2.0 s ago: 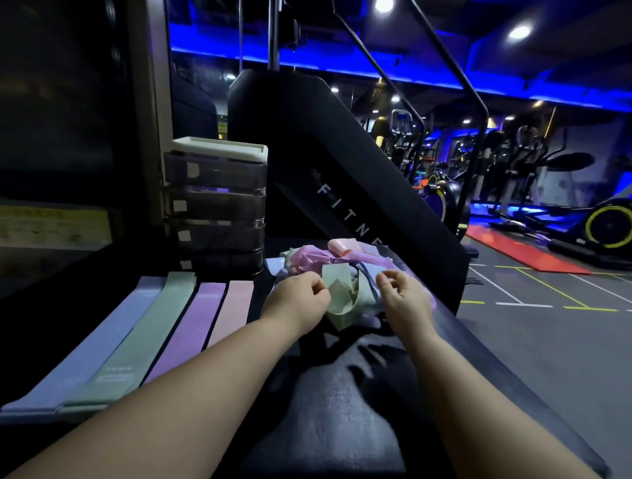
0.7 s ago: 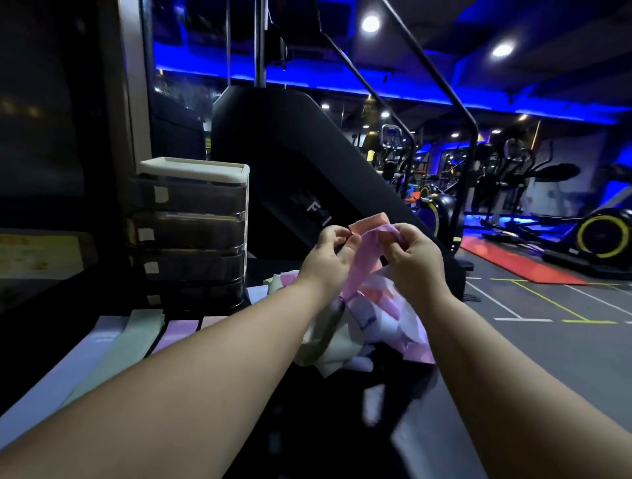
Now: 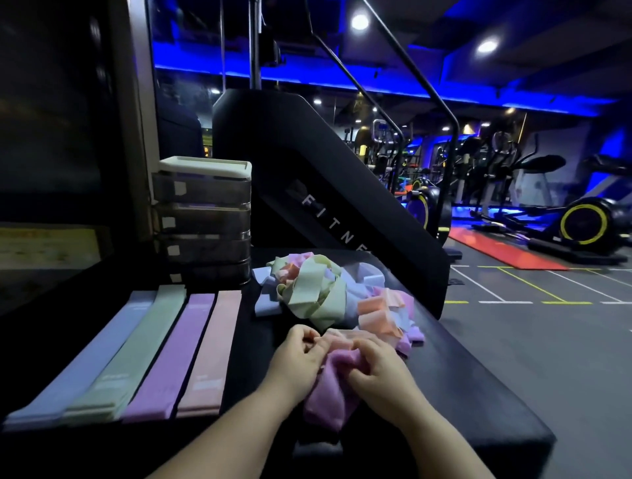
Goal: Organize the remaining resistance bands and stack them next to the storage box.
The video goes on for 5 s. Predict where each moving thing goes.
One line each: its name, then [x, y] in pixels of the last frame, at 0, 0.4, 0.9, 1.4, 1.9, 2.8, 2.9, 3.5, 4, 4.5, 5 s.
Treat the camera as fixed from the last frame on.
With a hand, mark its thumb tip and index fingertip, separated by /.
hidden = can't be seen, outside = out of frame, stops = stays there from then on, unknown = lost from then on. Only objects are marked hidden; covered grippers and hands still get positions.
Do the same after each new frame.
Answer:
pink resistance band: [341, 340] [341, 347] [328, 342] [323, 328] [332, 311] [331, 351] [331, 353] [315, 347] [338, 344] [375, 342] [378, 352]
purple resistance band: [333, 390] [337, 397] [314, 401] stops
light blue resistance band: [370, 332] [359, 375] stops
left hand: [330, 335]/[320, 342] [314, 348]/[315, 349] [312, 342]/[313, 332] [302, 305]/[304, 296] [278, 289]/[290, 282] [294, 350]/[295, 342] [295, 348]/[297, 341] [293, 348]/[299, 337] [307, 330]/[303, 334] [318, 373]/[341, 348] [328, 350]/[318, 343]
right hand: [347, 373]/[339, 363] [364, 332]/[358, 350] [325, 348]/[340, 339] [331, 338]/[343, 341] [375, 321]/[377, 318] [386, 347]/[382, 344] [376, 354]/[378, 353] [344, 354]/[332, 341] [376, 319]/[379, 320] [409, 312]/[392, 303] [432, 307]/[434, 301]

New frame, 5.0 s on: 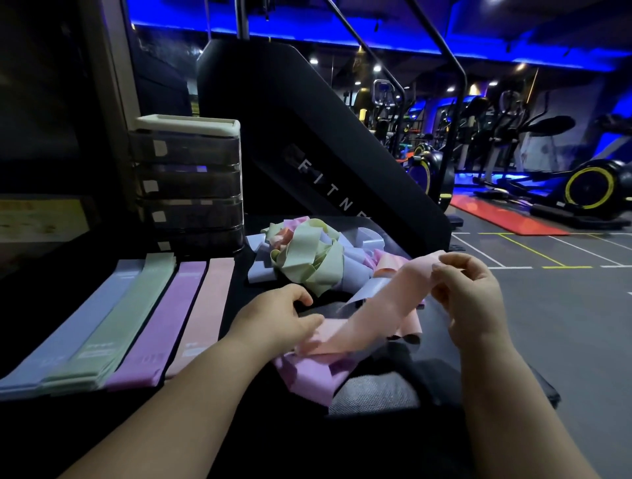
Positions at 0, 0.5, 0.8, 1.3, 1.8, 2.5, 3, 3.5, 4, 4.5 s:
pink resistance band: [375, 314] [381, 316] [367, 316] [338, 301] [314, 305] [245, 316] [196, 292] [174, 298] [186, 291] [199, 296]
left hand: [323, 314]/[312, 308] [319, 333]/[319, 325] [292, 290]/[295, 293] [249, 289]/[258, 274] [232, 298]/[233, 292] [168, 340]/[165, 334] [134, 333]/[126, 342] [124, 330]/[118, 344] [138, 332]/[124, 336] [163, 337]/[150, 346]
right hand: [434, 267]/[436, 261] [435, 274]/[444, 251] [433, 283]/[426, 267] [433, 277]/[426, 280] [411, 294]/[404, 264] [345, 259]/[358, 246] [294, 228]/[277, 216] [248, 226]/[243, 220] [251, 221]/[245, 226] [242, 221]/[240, 213]

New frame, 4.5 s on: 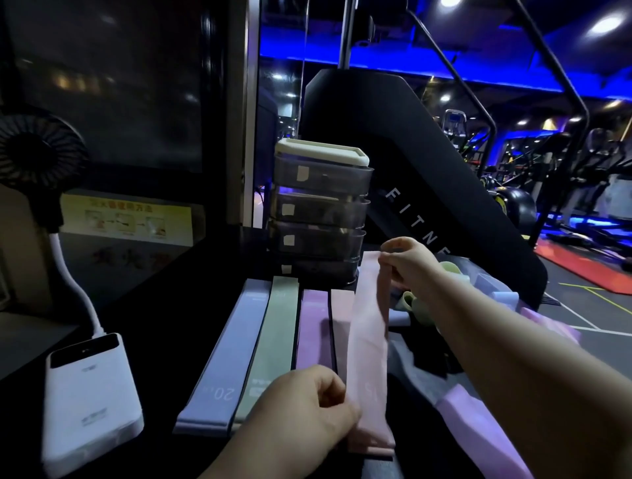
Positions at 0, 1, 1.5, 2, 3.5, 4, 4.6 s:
pink resistance band: [368, 346] [357, 360] [355, 362] [356, 362] [377, 378] stops
purple resistance band: [479, 433] hidden hidden hidden [496, 441] [504, 434] [494, 434]
left hand: [361, 398]/[346, 406] [371, 404]/[346, 388] [371, 400]/[347, 385] [370, 408]/[354, 396] [497, 452]/[487, 451] [444, 417]/[482, 405] [473, 422]/[478, 442]
right hand: [378, 257]/[380, 250] [352, 291]/[349, 287] [348, 294]/[347, 291] [351, 292]/[346, 290] [511, 421]/[525, 426] [564, 415]/[544, 422] [538, 432]/[575, 439]

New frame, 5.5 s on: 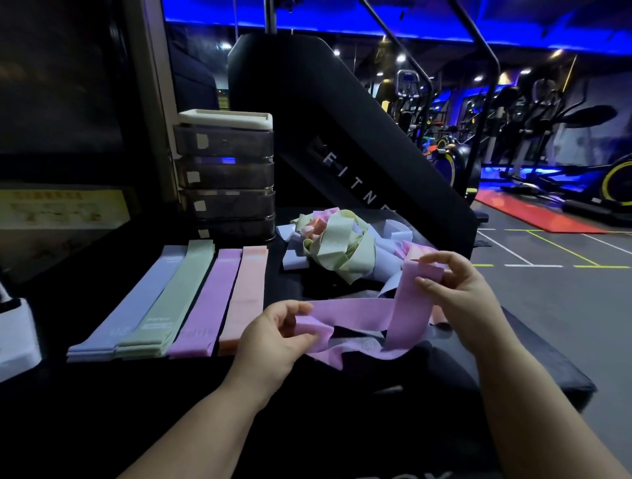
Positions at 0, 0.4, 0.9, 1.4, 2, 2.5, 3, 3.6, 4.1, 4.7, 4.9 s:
purple resistance band: [370, 321] [374, 323] [360, 303] [349, 279] [328, 292] [282, 291] [237, 293] [220, 290] [216, 300] [218, 306] [219, 308]
left hand: [314, 336]/[312, 312] [320, 308]/[319, 303] [287, 270]/[286, 273] [254, 269]/[263, 265] [238, 282]/[231, 267] [186, 294]/[183, 293] [164, 320]/[155, 315] [178, 329]/[164, 325] [183, 319]/[169, 322] [184, 319]/[173, 322] [189, 321]/[177, 321]
right hand: [415, 282]/[417, 264] [421, 279]/[419, 271] [436, 273]/[440, 277] [448, 270]/[436, 274] [423, 281]/[432, 265] [393, 281]/[382, 276] [294, 237]/[293, 237] [242, 229]/[239, 226] [228, 252]/[222, 245] [226, 254]/[228, 248] [225, 254]/[228, 248]

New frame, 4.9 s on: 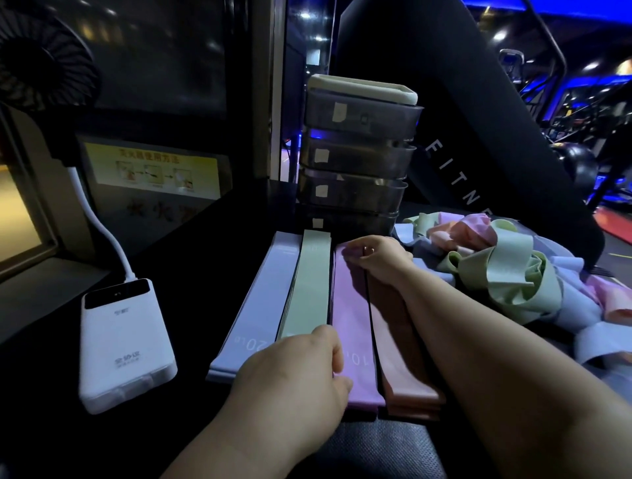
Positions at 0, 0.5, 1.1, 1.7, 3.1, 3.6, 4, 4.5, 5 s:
light blue resistance band: [602, 344] [602, 344] [602, 344] [602, 344] [548, 342] [525, 359] [551, 370] [555, 390] [575, 394]
tangled pink and purple resistance bands: [609, 298] [609, 298] [609, 298] [609, 298] [609, 298] [609, 298] [607, 337] [591, 333] [604, 330]
left hand: [356, 359]/[338, 354] [348, 366]/[335, 357] [367, 343]/[339, 338] [621, 435]/[576, 387] [585, 339]/[629, 357] [573, 344]/[547, 372] [622, 358]/[561, 331] [628, 397]/[570, 352] outside/[602, 393]
right hand: [344, 253]/[346, 246] [345, 255]/[346, 242] [376, 248]/[376, 249] [615, 335]/[599, 321] outside [625, 378]/outside outside [615, 348]/outside outside

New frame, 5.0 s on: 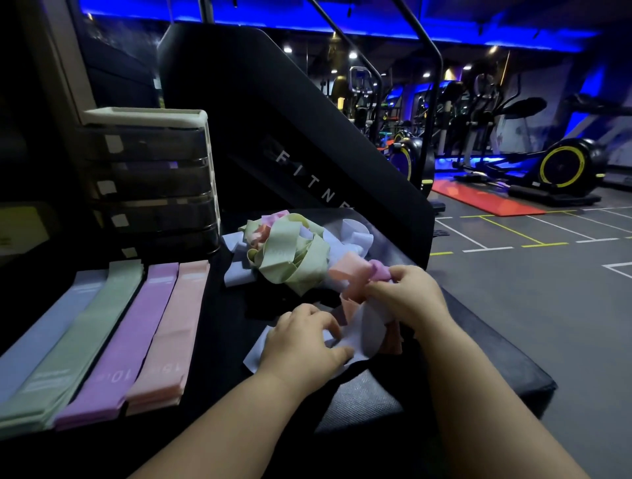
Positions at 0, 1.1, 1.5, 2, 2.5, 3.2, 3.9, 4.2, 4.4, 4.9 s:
light blue resistance band: [351, 338] [350, 345] [360, 339] [345, 315] [340, 352] [342, 357] [326, 340] [306, 325] [306, 306] [312, 308]
tangled pink and purple resistance bands: [361, 281] [375, 295] [402, 277] [421, 265] [382, 297] [369, 305] [404, 282] [397, 295] [365, 299] [372, 300]
left hand: [355, 343]/[339, 331] [336, 333]/[355, 322] [320, 325]/[328, 333] [297, 292]/[281, 315] [351, 345]/[334, 339] [354, 359]/[346, 345] [329, 325]/[316, 335] [312, 305]/[299, 317] [300, 289]/[297, 302] [305, 292]/[310, 291]
right hand: [364, 286]/[372, 294] [361, 311]/[368, 317] [406, 252]/[401, 259] [442, 238]/[428, 245] [367, 303]/[372, 260] [360, 315]/[377, 316] [445, 248]/[443, 249] [413, 261]/[416, 269] [346, 312]/[360, 295] [390, 284]/[404, 282]

